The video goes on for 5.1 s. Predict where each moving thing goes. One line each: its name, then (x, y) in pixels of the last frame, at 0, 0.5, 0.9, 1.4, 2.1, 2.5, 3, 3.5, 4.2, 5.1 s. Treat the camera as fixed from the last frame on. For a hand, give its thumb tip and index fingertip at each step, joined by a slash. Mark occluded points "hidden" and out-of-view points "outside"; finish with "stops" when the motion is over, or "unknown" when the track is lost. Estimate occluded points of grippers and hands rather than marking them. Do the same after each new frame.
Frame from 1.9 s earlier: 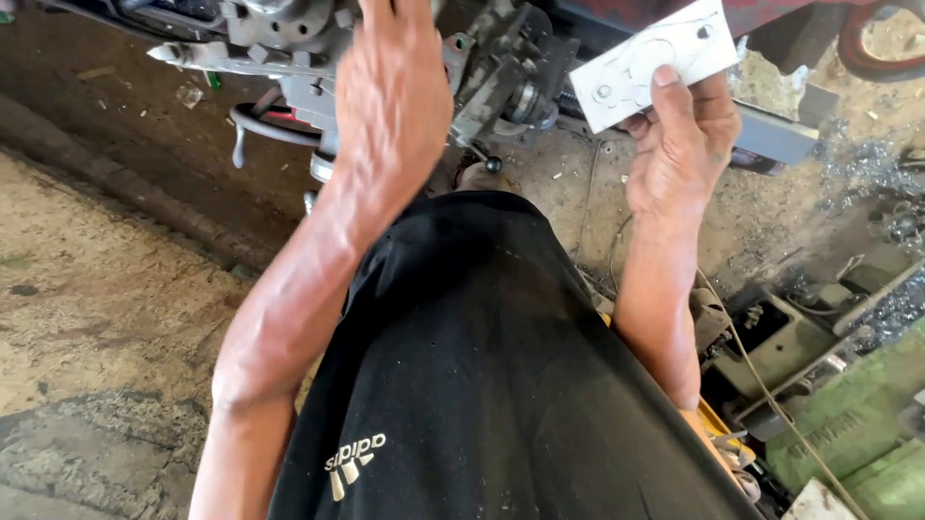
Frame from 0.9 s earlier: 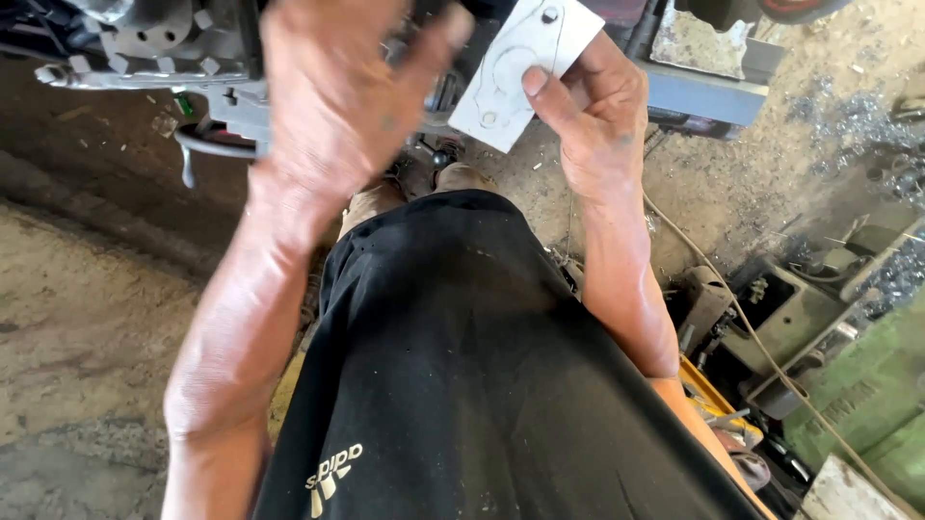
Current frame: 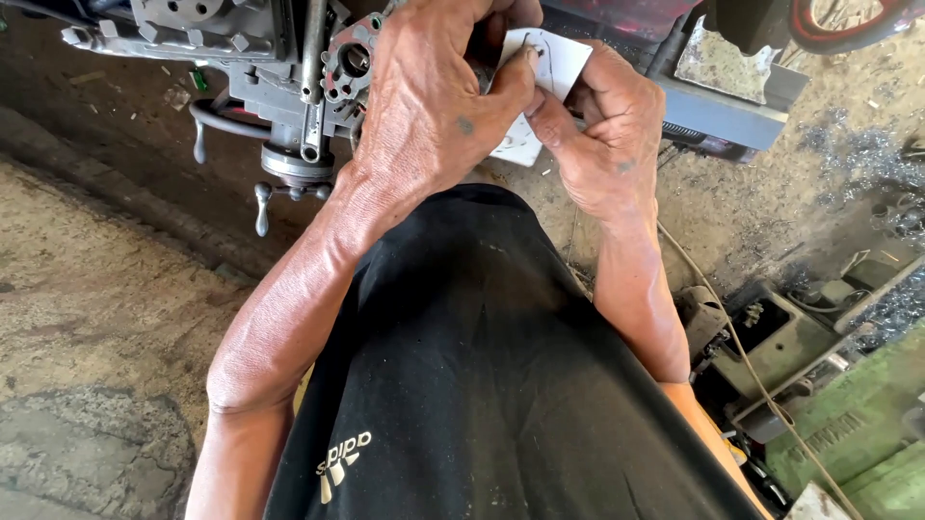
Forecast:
white card gasket template with two holes: (535, 92) (536, 95) (529, 95) (476, 92) (116, 246) outside outside outside outside outside
left hand: (517, 56)/(524, 32) (513, 49)/(516, 40) (501, 27)/(495, 39) (437, 46)/(424, 32) (33, 240)/(19, 228) outside outside outside outside outside
right hand: (520, 89)/(525, 49) (537, 74)/(538, 53) (517, 78)/(520, 60) (470, 77)/(475, 67) (116, 230)/(131, 218) outside outside outside outside outside

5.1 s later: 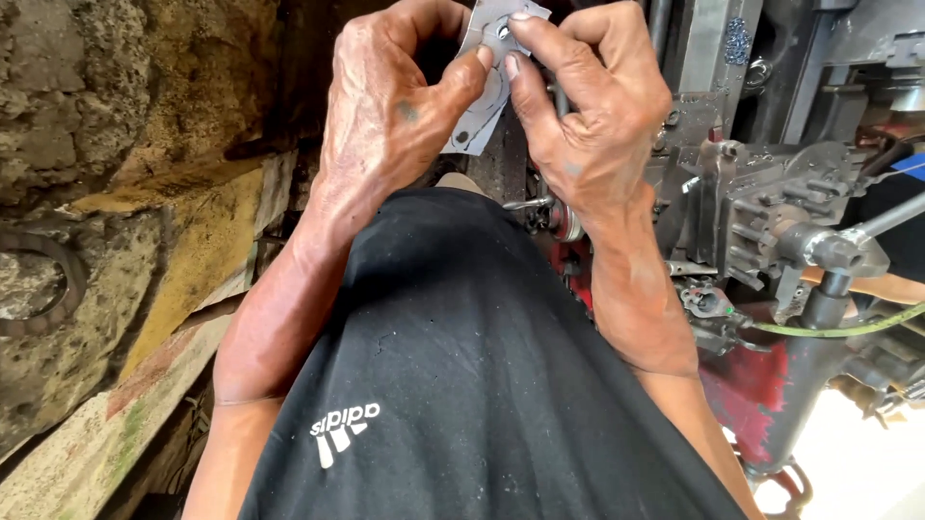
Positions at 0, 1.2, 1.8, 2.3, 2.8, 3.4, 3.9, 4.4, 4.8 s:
white card gasket template with two holes: (488, 72) (367, 76) (292, 63) (270, 36) (283, 55) (273, 38) (377, 128) (510, 9) outside
long metal scissors: hidden hidden hidden outside outside outside (314, 91) (398, 57) (457, 33)
left hand: (482, 51)/(473, 61) (322, 45)/(336, 54) (37, 247)/outside outside outside outside (309, 97)/(289, 96) unknown
right hand: (516, 51)/(522, 20) (364, 69)/(373, 60) (280, 64)/(273, 35) (261, 39)/outside (275, 62)/(252, 11) (271, 45)/(253, 7) (366, 127)/(328, 80) (507, 2)/outside outside

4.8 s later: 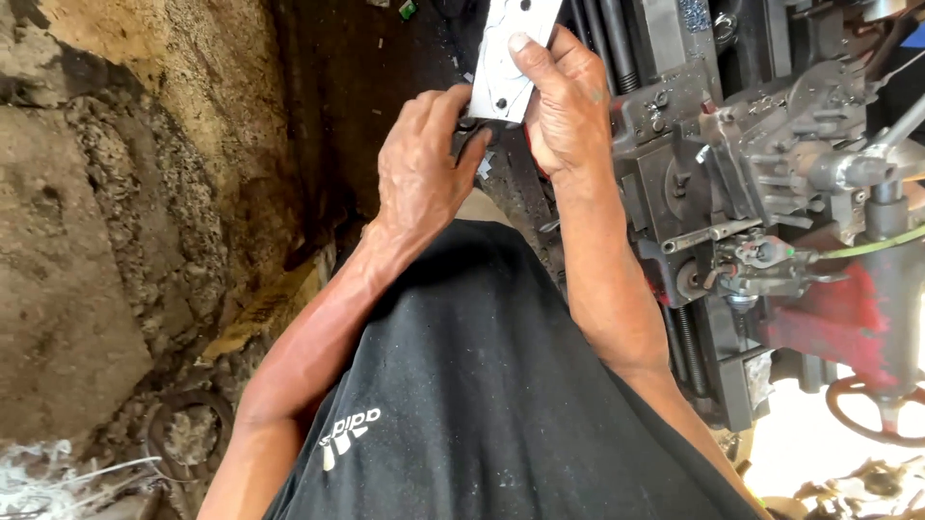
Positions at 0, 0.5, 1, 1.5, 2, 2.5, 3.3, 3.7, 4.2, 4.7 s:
white card gasket template with two holes: (512, 55) outside outside (773, 103) (777, 185) (700, 296) (743, 271) (719, 231) (722, 222) (713, 222)
long metal scissors: (467, 121) (501, 38) outside outside (859, 31) (783, 264) (654, 232) (647, 202) (652, 204) (652, 196)
left hand: (484, 129)/(466, 87) (503, 59)/outside outside outside (766, 127)/(785, 110) (745, 281)/(766, 269) (569, 225)/(600, 211) (575, 204)/(619, 184) (582, 209)/(611, 197) (581, 201)/(613, 193)
right hand: (517, 43)/(510, 20) outside outside (779, 100)/(785, 106) (776, 199)/(769, 221) (711, 293)/(723, 284) (762, 268)/(776, 261) (742, 228)/(755, 220) (742, 219)/(746, 208) (729, 216)/(743, 206)

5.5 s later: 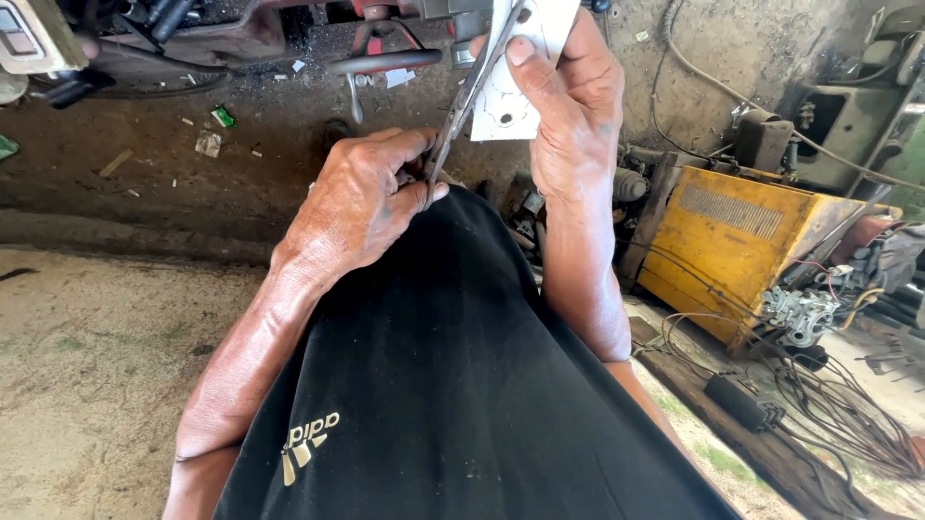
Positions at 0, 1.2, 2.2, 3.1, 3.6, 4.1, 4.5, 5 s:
white card gasket template with two holes: (517, 66) (506, 80) (557, 60) stops
long metal scissors: (464, 101) (463, 108) (459, 120) (473, 134) stops
left hand: (445, 190)/(449, 147) (445, 178)/(450, 154) (448, 218)/(451, 162) (448, 227)/(447, 173) (448, 225)/(451, 196) (448, 224)/(444, 184) (445, 224)/(440, 172) (444, 225)/(442, 185)
right hand: (519, 49)/(513, 11) (502, 62)/(496, 35) (580, 39)/(594, 16) (553, 53)/(568, 23) (550, 53)/(573, 18) (537, 55)/(566, 23) stops

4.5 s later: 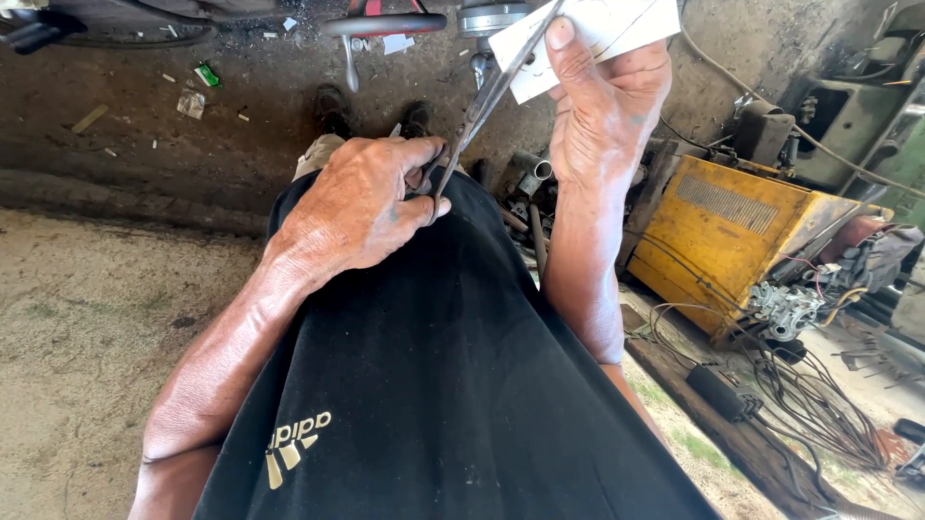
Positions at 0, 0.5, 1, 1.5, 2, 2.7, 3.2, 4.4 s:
white card gasket template with two holes: (584, 33) (585, 36) (585, 38) (589, 39) (587, 41) (587, 44) (573, 37) (517, 62)
long metal scissors: (477, 110) (478, 112) (479, 114) (478, 115) (479, 115) (452, 103) (460, 107) (448, 105)
left hand: (443, 209)/(441, 152) (443, 209)/(442, 166) (442, 208)/(438, 179) (437, 205)/(437, 184) (439, 199)/(439, 188) (442, 205)/(448, 148) (457, 213)/(456, 161) (438, 203)/(434, 146)
right hand: (556, 29)/outside (558, 33)/outside (559, 33)/(594, 2) (563, 30)/(599, 2) (552, 37)/(580, 9) (586, 40)/(602, 13) (598, 41)/(603, 18) (531, 59)/(532, 38)

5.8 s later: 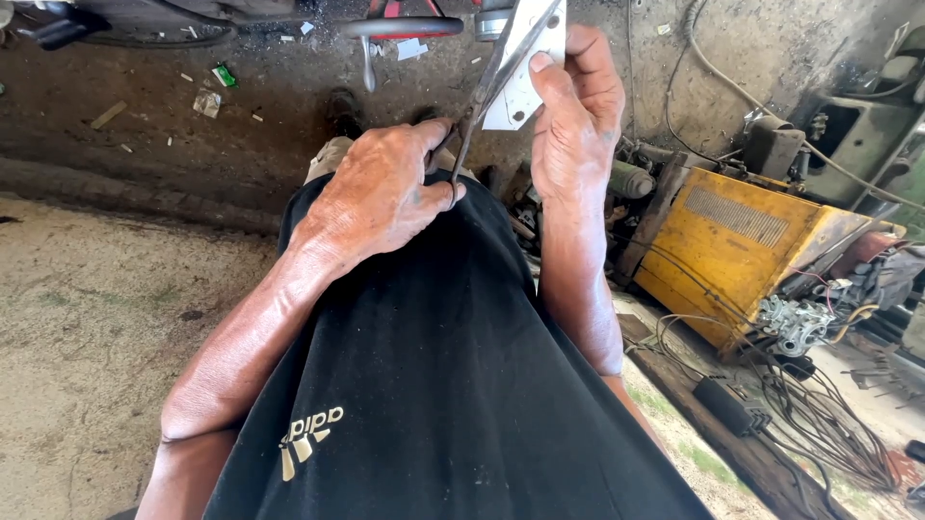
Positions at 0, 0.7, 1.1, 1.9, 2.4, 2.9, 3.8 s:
right hand: (541, 61)/(545, 41) (544, 56)/(545, 37) (553, 47)/(555, 28) (558, 53)/(555, 42) stops

